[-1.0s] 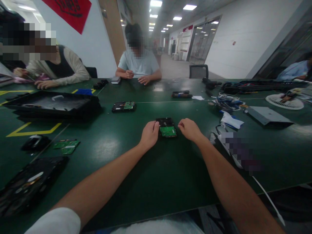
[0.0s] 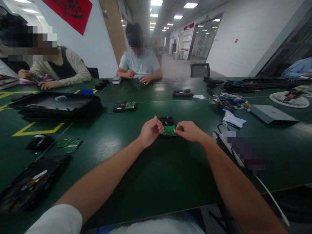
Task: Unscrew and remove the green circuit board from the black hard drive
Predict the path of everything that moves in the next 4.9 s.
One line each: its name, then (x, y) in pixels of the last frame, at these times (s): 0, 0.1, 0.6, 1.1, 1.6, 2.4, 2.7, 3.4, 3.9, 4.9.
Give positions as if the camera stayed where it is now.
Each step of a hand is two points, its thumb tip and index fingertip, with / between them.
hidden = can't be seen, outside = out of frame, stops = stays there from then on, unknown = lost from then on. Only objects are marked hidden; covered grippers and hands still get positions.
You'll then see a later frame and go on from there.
black and yellow screwdriver: hidden hidden hidden hidden hidden hidden hidden hidden (190, 129) (191, 113)
left hand: (158, 116)/(158, 125) (158, 115)/(157, 126) (159, 118)/(153, 128) (160, 120)/(152, 130) (156, 117)/(151, 122) (152, 117)/(150, 122) (151, 116)/(152, 120) (160, 112)/(159, 112) (160, 114)/(159, 115) (166, 142)/(165, 117)
right hand: (177, 131)/(177, 132) (177, 131)/(177, 132) (177, 131)/(177, 131) (176, 130)/(177, 131) (176, 129)/(177, 130) (176, 131)/(178, 132) (178, 128)/(178, 129) (177, 130)/(177, 130) (186, 119)/(183, 119) (188, 113)/(191, 101)

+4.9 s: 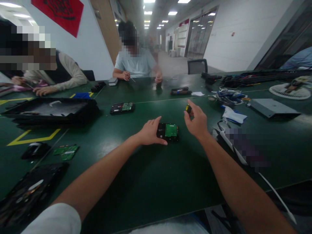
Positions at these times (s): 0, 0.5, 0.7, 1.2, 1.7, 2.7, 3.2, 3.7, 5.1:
black and yellow screwdriver: (190, 112) (190, 110) (190, 109) (184, 109) (165, 104) (164, 103) (164, 103) (163, 103) (165, 106)
left hand: (165, 143)/(163, 117) (166, 144)/(161, 123) (165, 145)/(161, 123) (178, 114)/(187, 101) (168, 107)/(168, 91) (168, 106)/(169, 94) (168, 106)/(168, 94) (167, 106)/(167, 95) (170, 108)/(168, 98)
right hand: (186, 112)/(188, 99) (186, 112)/(190, 100) (188, 111)/(191, 99) (179, 113)/(184, 102) (176, 120)/(177, 122) (161, 134)/(174, 125) (162, 136)/(174, 122) (169, 122)/(174, 120) (169, 123)/(173, 122)

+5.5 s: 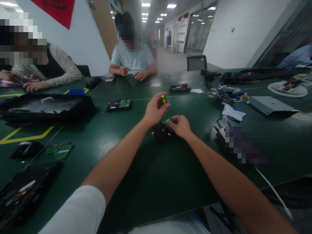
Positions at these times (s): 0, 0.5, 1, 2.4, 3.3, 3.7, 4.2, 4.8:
left hand: (168, 106)/(167, 94) (168, 106)/(167, 95) (168, 106)/(167, 95) (168, 106)/(167, 95) (169, 104)/(168, 95) (166, 103)/(166, 90) (168, 101)/(170, 94) (166, 98)/(166, 95)

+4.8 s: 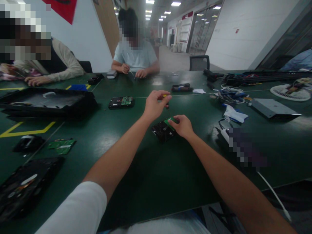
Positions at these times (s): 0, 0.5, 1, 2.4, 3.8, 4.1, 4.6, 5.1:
left hand: (170, 97)/(170, 94) (170, 97)/(170, 93) (168, 97)/(165, 92) (178, 94)/(178, 92) (175, 94)/(175, 95) (177, 92)/(177, 97) (175, 93)/(174, 95) (173, 93)/(175, 94)

